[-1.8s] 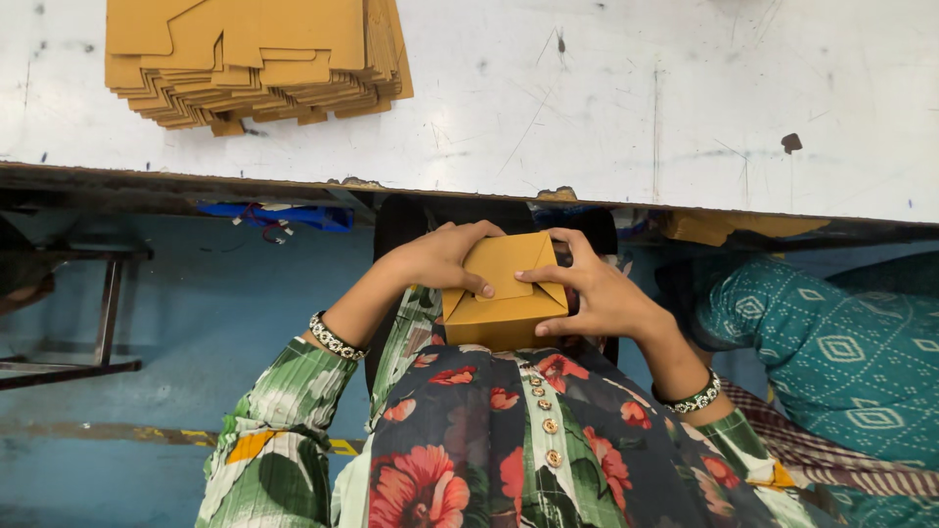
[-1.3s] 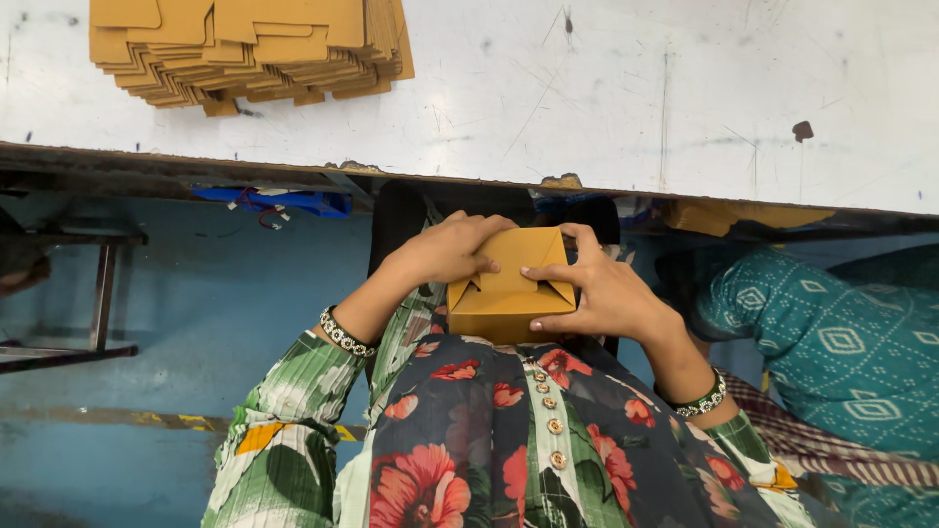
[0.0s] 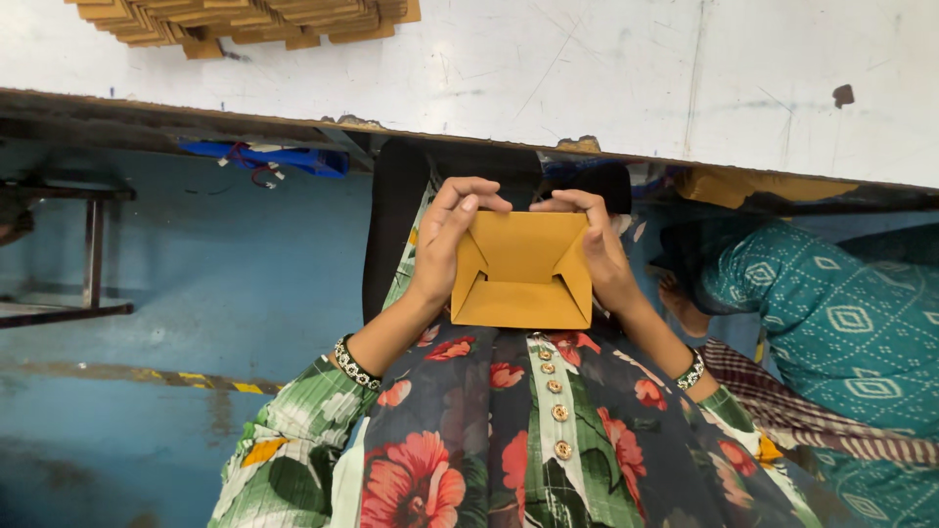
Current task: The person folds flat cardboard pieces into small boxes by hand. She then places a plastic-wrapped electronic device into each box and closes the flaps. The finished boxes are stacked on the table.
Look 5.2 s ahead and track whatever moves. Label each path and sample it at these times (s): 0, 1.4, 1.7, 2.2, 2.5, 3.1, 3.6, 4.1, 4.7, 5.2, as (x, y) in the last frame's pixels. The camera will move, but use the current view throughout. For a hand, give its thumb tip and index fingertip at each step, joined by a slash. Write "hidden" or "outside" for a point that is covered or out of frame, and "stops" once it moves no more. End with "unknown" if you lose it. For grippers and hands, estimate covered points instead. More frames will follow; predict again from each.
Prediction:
brown cardboard box: (522, 270) (469, 262) (597, 231) outside outside stops
brown cardboard box: outside outside outside outside outside outside outside outside (520, 343) (562, 234)
left hand: (473, 200)/(493, 192) (409, 202)/(402, 185) (343, 168)/(366, 156) (426, 188)/(432, 180) (416, 191)/(419, 177) outside outside outside (540, 183)/(543, 165) (440, 180)/(430, 135)
right hand: (594, 229)/(557, 194) (558, 243)/(527, 232) (655, 244)/(648, 198) (708, 40)/outside (695, 33)/outside (592, 164)/(594, 156) (595, 163)/(594, 153) (614, 148)/(611, 141) (581, 224)/(593, 191) (656, 174)/(653, 168)

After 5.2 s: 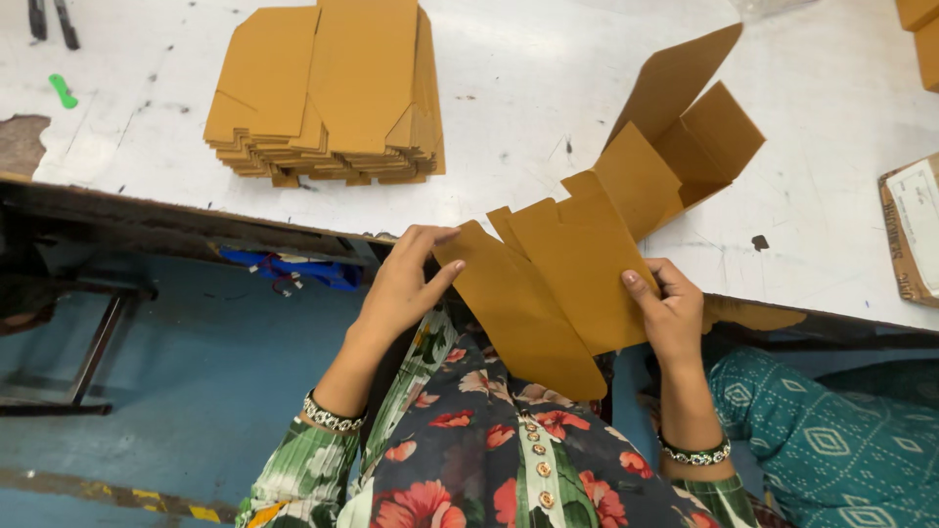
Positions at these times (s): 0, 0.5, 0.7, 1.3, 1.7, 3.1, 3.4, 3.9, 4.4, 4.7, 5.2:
brown cardboard box: (550, 286) (563, 293) (566, 297) (551, 293) (514, 300) (614, 233) (626, 283) (713, 209) (532, 284) (479, 334) (487, 337)
left hand: (459, 265)/(454, 232) (475, 271)/(467, 245) (484, 279)/(477, 261) (481, 305)/(484, 286) (514, 327)/(524, 304) (519, 360)/(518, 341) (520, 356)/(521, 347) (576, 373)/(592, 368) (436, 266)/(442, 260) (479, 240)/(501, 224) (502, 279)/(530, 281)
right hand: (626, 273)/(625, 269) (639, 275)/(639, 270) (642, 278)/(642, 271) (553, 341)/(626, 242) (541, 359)/(576, 254) (608, 297)/(633, 235) (640, 325)/(682, 212) (631, 309)/(660, 278) (543, 352)/(580, 277) (521, 383)/(550, 285) (524, 390)/(548, 298)

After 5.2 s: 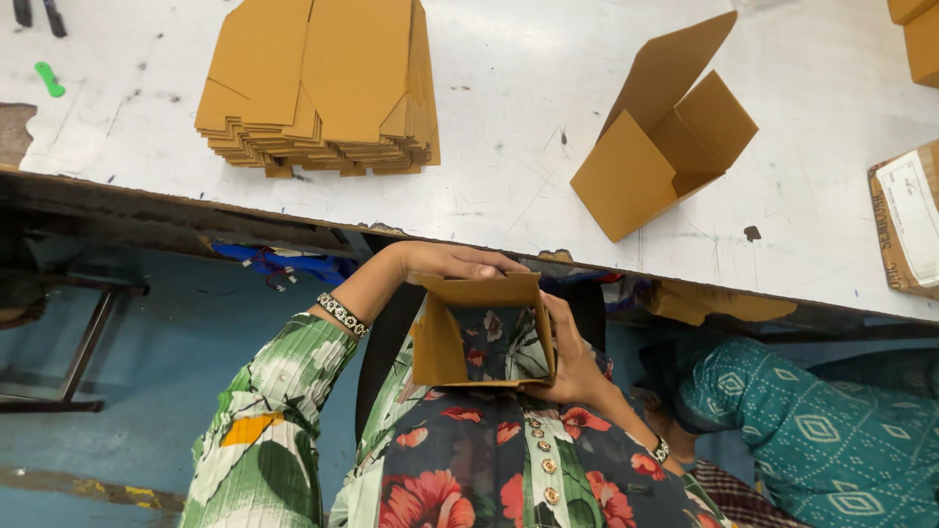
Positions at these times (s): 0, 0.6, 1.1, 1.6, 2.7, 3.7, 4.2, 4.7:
brown cardboard box: (481, 331) (481, 351) (480, 351) (504, 324) (502, 334) (547, 338) (549, 343) (563, 335)
left hand: (496, 273)/(524, 275) (494, 313)/(519, 288) (492, 323)/(507, 298) (485, 271)/(498, 252) (498, 344)/(520, 279) (504, 330)/(511, 281) (532, 359)/(518, 282) (527, 365)/(531, 345)
right hand: (518, 385)/(542, 292) (514, 392)/(542, 295) (516, 392)/(538, 300) (528, 364)/(556, 274) (572, 370)/(561, 280) (566, 339)/(580, 286) (568, 344)/(585, 292) (577, 329)/(585, 290)

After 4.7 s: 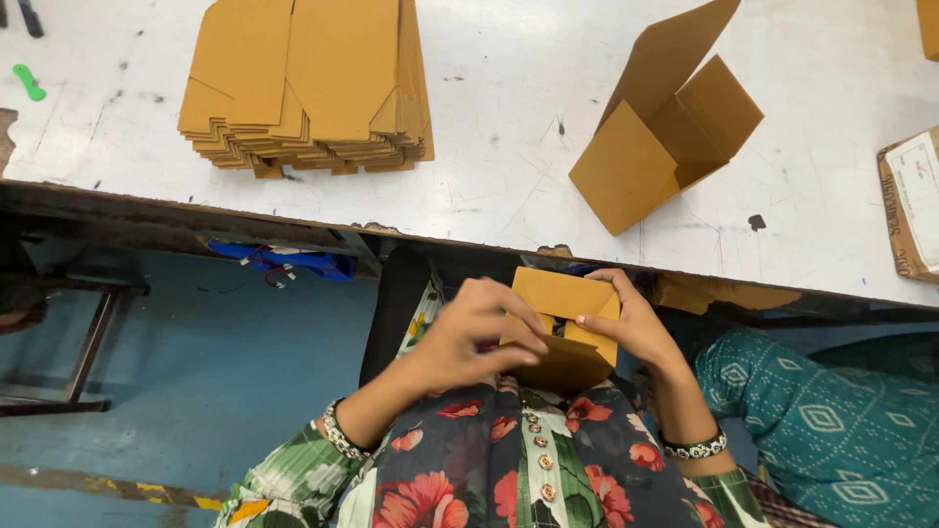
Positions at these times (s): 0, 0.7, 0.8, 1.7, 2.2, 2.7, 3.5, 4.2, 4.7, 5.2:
brown cardboard box: (563, 329) (563, 326) (562, 325) (561, 326) (562, 320) (563, 328) (558, 335) (562, 333) (552, 325) (478, 214)
left hand: (526, 361)/(530, 341) (539, 373)/(560, 318) (540, 372)/(561, 320) (536, 376)/(555, 333) (539, 369)/(543, 299) (534, 376)/(543, 302) (518, 387)/(530, 336) (527, 392)/(535, 309) (511, 382)/(533, 290) (403, 250)/(456, 239)
right hand: (578, 322)/(586, 282) (569, 338)/(589, 290) (555, 380)/(566, 315) (556, 378)/(562, 330) (557, 370)/(562, 319) (555, 379)/(564, 333) (548, 391)/(556, 350) (566, 396)/(601, 303) (562, 390)/(594, 287) (589, 352)/(631, 247)

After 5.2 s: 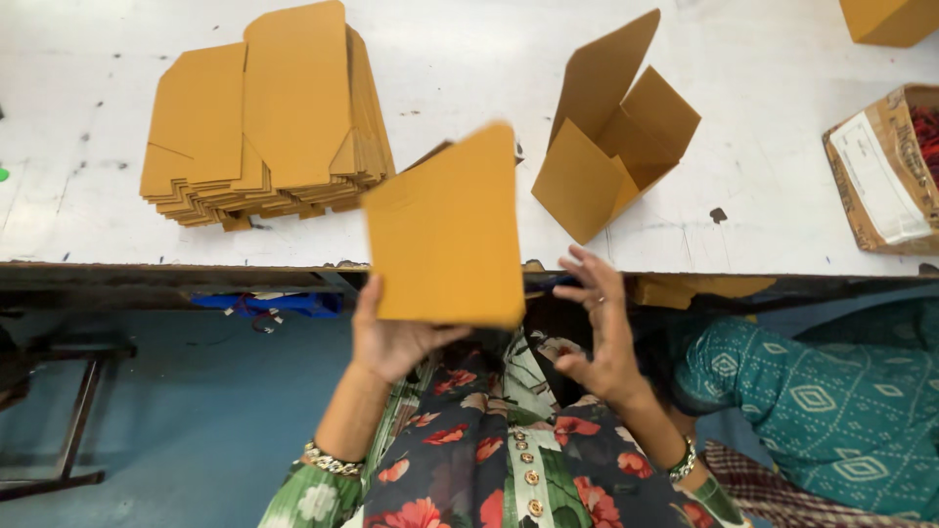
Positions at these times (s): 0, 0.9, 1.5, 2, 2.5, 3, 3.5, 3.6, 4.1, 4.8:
brown cardboard box: (612, 147) (612, 147) (612, 147) (733, 100) (783, 117) stops
brown cardboard box: (445, 238) (437, 155) (458, 140) (461, 118) (476, 130) (487, 138) (471, 123) stops
plastic-wrapped electronic device: hidden outside outside outside outside (582, 2) (692, 69) (705, 76) (797, 137) (571, 261)
left hand: (374, 280)/(428, 263) (435, 263)/(398, 224) (492, 268)/(480, 237) (455, 186)/(398, 156) (451, 201)/(413, 172) (458, 201)/(430, 173) (488, 205)/(439, 174) (537, 242)/(501, 192) (556, 223)/(544, 190) (526, 204)/(520, 186)
right hand: (559, 363)/(590, 256) (505, 350)/(508, 304) (593, 273)/(595, 245) (551, 133)/(584, 104) (527, 53)/outside outside (727, 5)/(675, 3) (746, 1)/outside (843, 101)/(790, 36) (574, 248)/(588, 218)

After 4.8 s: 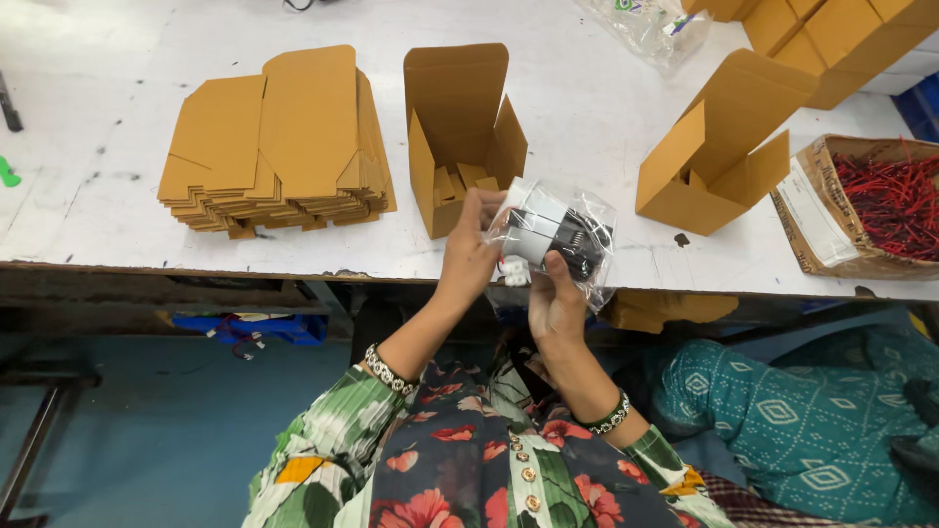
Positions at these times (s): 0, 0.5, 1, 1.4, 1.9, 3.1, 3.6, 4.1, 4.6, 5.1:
plastic-wrapped electronic device: (555, 235) (510, 226) (476, 244) (461, 244) (459, 253) (430, 126) (432, 172) (435, 173) (439, 185) (437, 177)
left hand: (511, 215)/(505, 202) (494, 238)/(483, 205) (475, 237)/(471, 203) (481, 245)/(473, 215) (493, 277)/(479, 211) (424, 142)/(404, 117) (408, 149)/(394, 125) (410, 143)/(394, 117) stops
right hand: (551, 256)/(563, 233) (538, 262)/(538, 227) (497, 289)/(514, 249) (523, 289)/(556, 192) (512, 302)/(491, 201) (468, 179)/(449, 109) (455, 217)/(420, 158) (455, 175)/(450, 150) (422, 159)/(423, 159) (419, 173)/(419, 165)

